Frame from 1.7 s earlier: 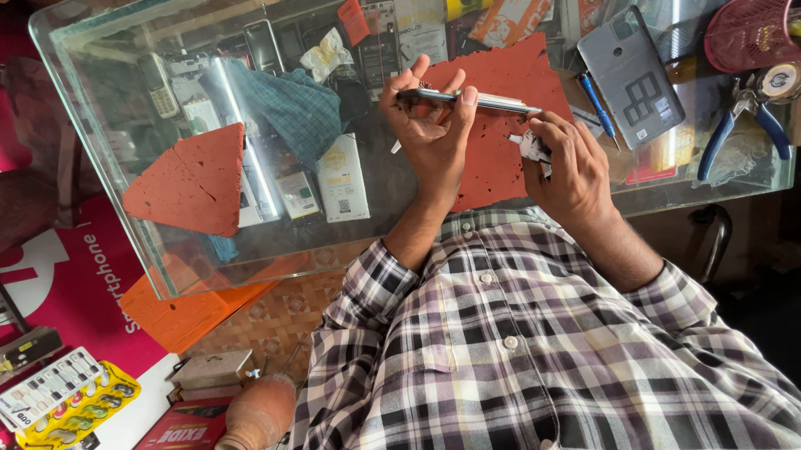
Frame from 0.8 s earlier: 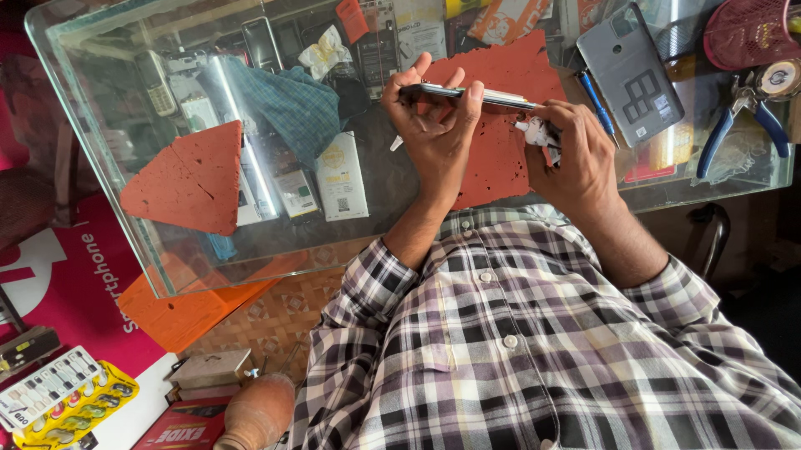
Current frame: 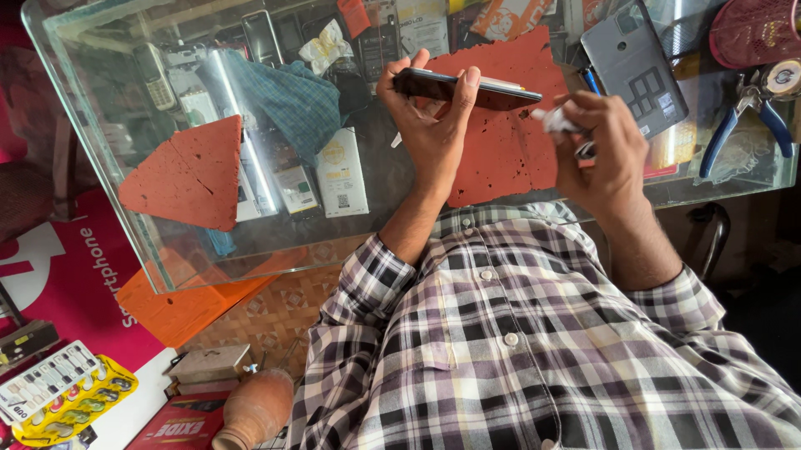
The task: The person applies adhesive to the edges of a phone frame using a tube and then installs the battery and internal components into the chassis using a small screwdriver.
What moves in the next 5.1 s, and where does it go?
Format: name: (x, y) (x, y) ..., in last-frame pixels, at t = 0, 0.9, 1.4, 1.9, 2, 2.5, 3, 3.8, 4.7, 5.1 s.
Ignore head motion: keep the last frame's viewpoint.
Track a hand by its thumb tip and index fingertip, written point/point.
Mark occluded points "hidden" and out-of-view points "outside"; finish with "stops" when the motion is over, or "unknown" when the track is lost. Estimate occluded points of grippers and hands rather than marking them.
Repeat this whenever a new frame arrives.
crumpled adhesive tube: (567, 125) (539, 128) (541, 123) (539, 127) (539, 127) (553, 126) (561, 123) (550, 138) (536, 140) (536, 139)
left hand: (470, 83)/(412, 60) (477, 87)/(414, 57) (485, 97)/(398, 52) (476, 97)/(408, 60) stops
right hand: (560, 125)/(572, 108) (528, 136)/(540, 119) (531, 124)/(546, 116) (529, 131)/(542, 120) (527, 133)/(542, 120) (546, 126)/(556, 113) (555, 122)/(567, 113) (543, 135)/(555, 133) (528, 142)/(538, 130) (530, 142)/(538, 130)

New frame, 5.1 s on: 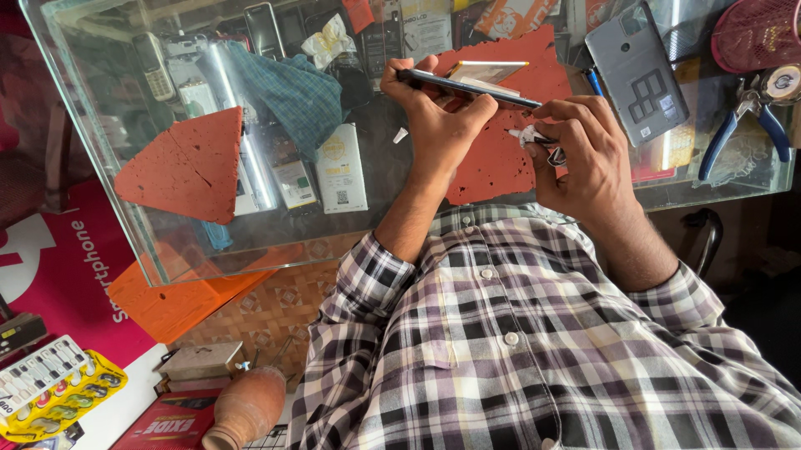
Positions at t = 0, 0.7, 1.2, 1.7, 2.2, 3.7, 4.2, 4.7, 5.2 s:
crumpled adhesive tube: (542, 140) (541, 141) (545, 120) (533, 114) (543, 115) (550, 120) (561, 122) (571, 127) (540, 87)
right hand: (536, 142)/(545, 131) (537, 145)/(543, 132) (539, 123)/(550, 111) (525, 114)/(542, 108) (550, 116)/(554, 114) (553, 120)/(561, 122) (563, 122)/(570, 124) (569, 124)/(580, 122) (544, 87)/(549, 78)

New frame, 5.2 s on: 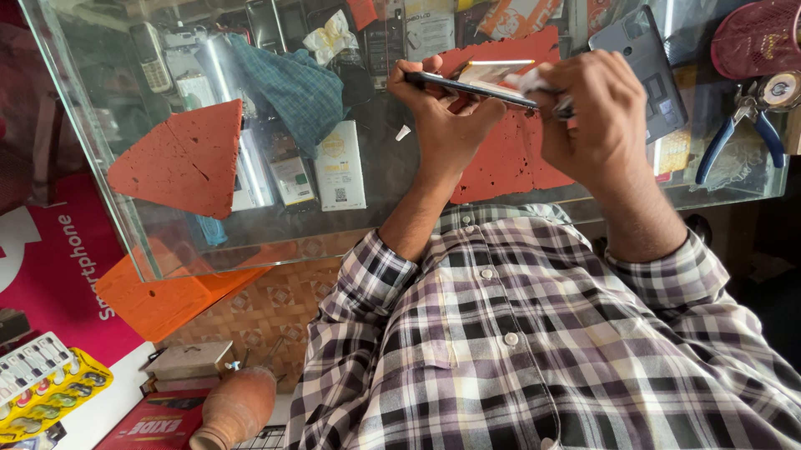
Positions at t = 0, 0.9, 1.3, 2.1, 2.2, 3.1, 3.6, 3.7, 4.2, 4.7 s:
smartphone with exposed battery: (472, 89) (474, 88) (478, 92) (474, 119) (475, 117) (511, 118) (501, 127) stops
crumpled adhesive tube: (546, 87) (575, 29) (575, 29) (575, 29) (575, 29) (575, 29) (575, 29) (575, 29) (563, 29) hidden
left hand: (494, 98)/(428, 64) (484, 101)/(424, 66) (461, 104)/(415, 59) (477, 103)/(432, 68) (479, 107)/(429, 66) (366, 153)/(337, 94) (488, 156)/(496, 125) (484, 156)/(494, 126) (494, 154)/(486, 132) (499, 151)/(490, 132)
right hand: (549, 88)/(554, 79) (506, 125)/(506, 72) (516, 108)/(527, 83) (528, 140)/(514, 130) (534, 146)/(514, 125) (535, 158)/(542, 82) (522, 163)/(516, 90) (521, 161)/(518, 93) (551, 53)/(573, 29) (612, 2)/(611, 8)

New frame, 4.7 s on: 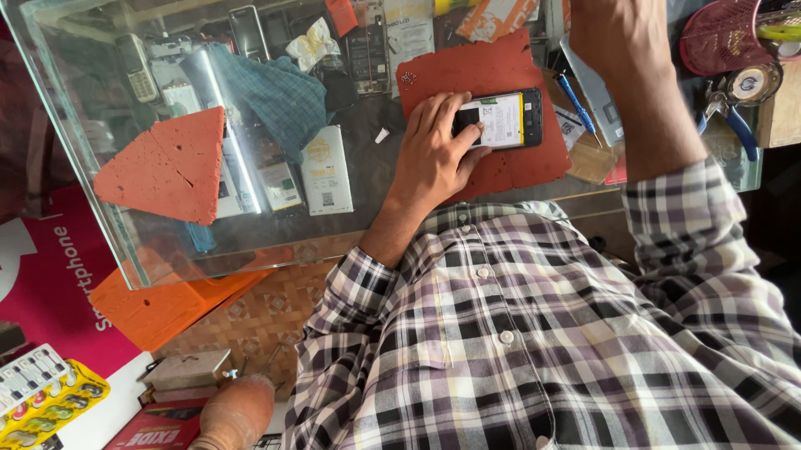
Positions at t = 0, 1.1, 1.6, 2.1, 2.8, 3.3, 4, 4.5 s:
smartphone with exposed battery: (488, 121) (473, 122) (460, 124) (508, 111) stops
small blue screwdriver: (577, 104) (577, 104) (530, 109) (527, 93) (489, 137) (488, 154) (467, 143) (461, 138)
left hand: (486, 147)/(477, 129) (496, 165)/(495, 151) (502, 141)/(508, 133) (500, 148)/(494, 139) (470, 159)/(435, 144) (477, 160)/(448, 145) (470, 149)/(464, 122) (421, 106)/(418, 90)
right hand: outside/(592, 4) (539, 134)/(529, 118) (557, 100)/(560, 90) (555, 88)/(558, 71) (515, 144)/(563, 125) (502, 162)/(537, 146) (507, 140)/(523, 131) (486, 140)/(514, 123)

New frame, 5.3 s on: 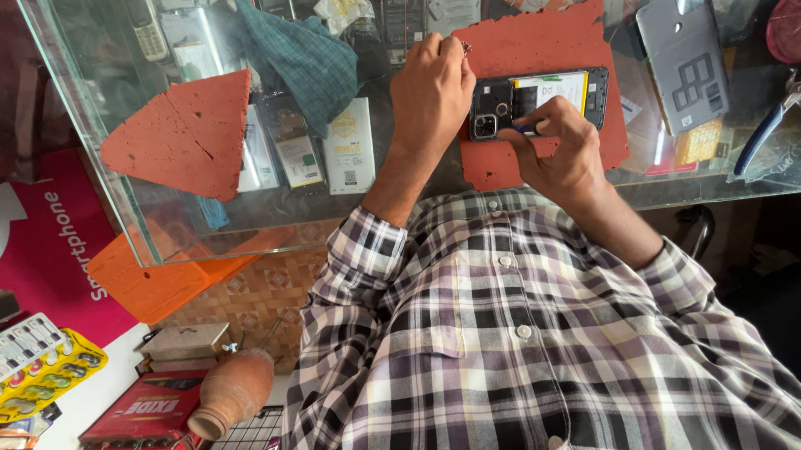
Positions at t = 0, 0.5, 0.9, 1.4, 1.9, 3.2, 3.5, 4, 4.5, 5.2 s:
small blue screwdriver: (526, 126) (527, 124) (572, 120) (556, 140) (533, 110) stops
left hand: (463, 61)/(454, 62) (468, 76)/(454, 76) (489, 133)/(464, 116) (505, 142)/(481, 123) (501, 120)/(494, 91) (451, 79)/(451, 60) (451, 55)/(456, 40) (463, 50)/(455, 50) (472, 78)/(459, 73) (470, 112)/(457, 93)
right hand: (503, 134)/(542, 114) (520, 132)/(548, 123) (544, 124)/(612, 114) (529, 142)/(595, 136) (537, 112)/(559, 113) (511, 116)/(552, 97) (506, 115)/(547, 95) (511, 112)/(546, 90) (515, 111)/(550, 91) (519, 108)/(554, 88)

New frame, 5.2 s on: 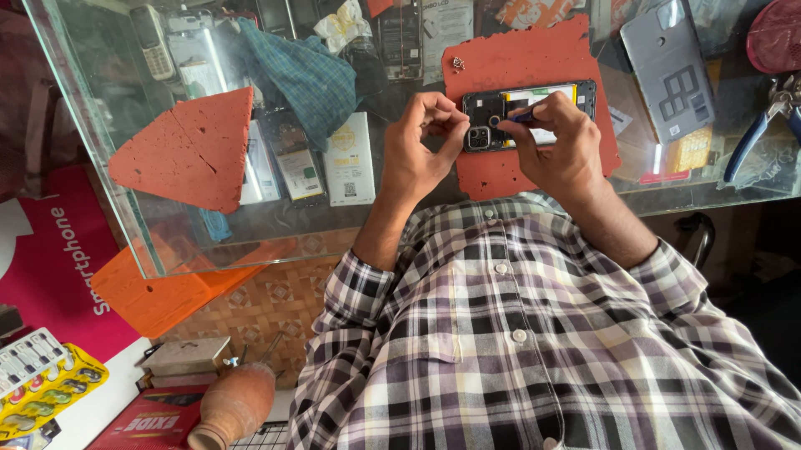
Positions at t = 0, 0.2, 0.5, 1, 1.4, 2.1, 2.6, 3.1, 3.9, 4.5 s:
small blue screwdriver: (524, 117) (535, 113) (545, 138) (526, 154) (517, 156) (544, 137) (550, 140) (535, 172) (538, 163) (531, 151)
left hand: (465, 123)/(453, 105) (470, 137)/(460, 121) (492, 157)/(477, 137) (497, 153)/(478, 141) (498, 156)/(486, 145) (499, 156)/(478, 153) (498, 157)/(470, 142) (500, 176)/(470, 138) (502, 162)/(476, 143) (497, 147)/(485, 142)
right hand: (512, 119)/(545, 100) (519, 119)/(561, 102) (524, 141)/(584, 130) (511, 159)/(555, 149) (503, 158)/(536, 154) (533, 144)/(580, 134) (546, 145)/(586, 113) (520, 176)/(527, 168) (520, 167)/(532, 155) (515, 153)/(526, 147)

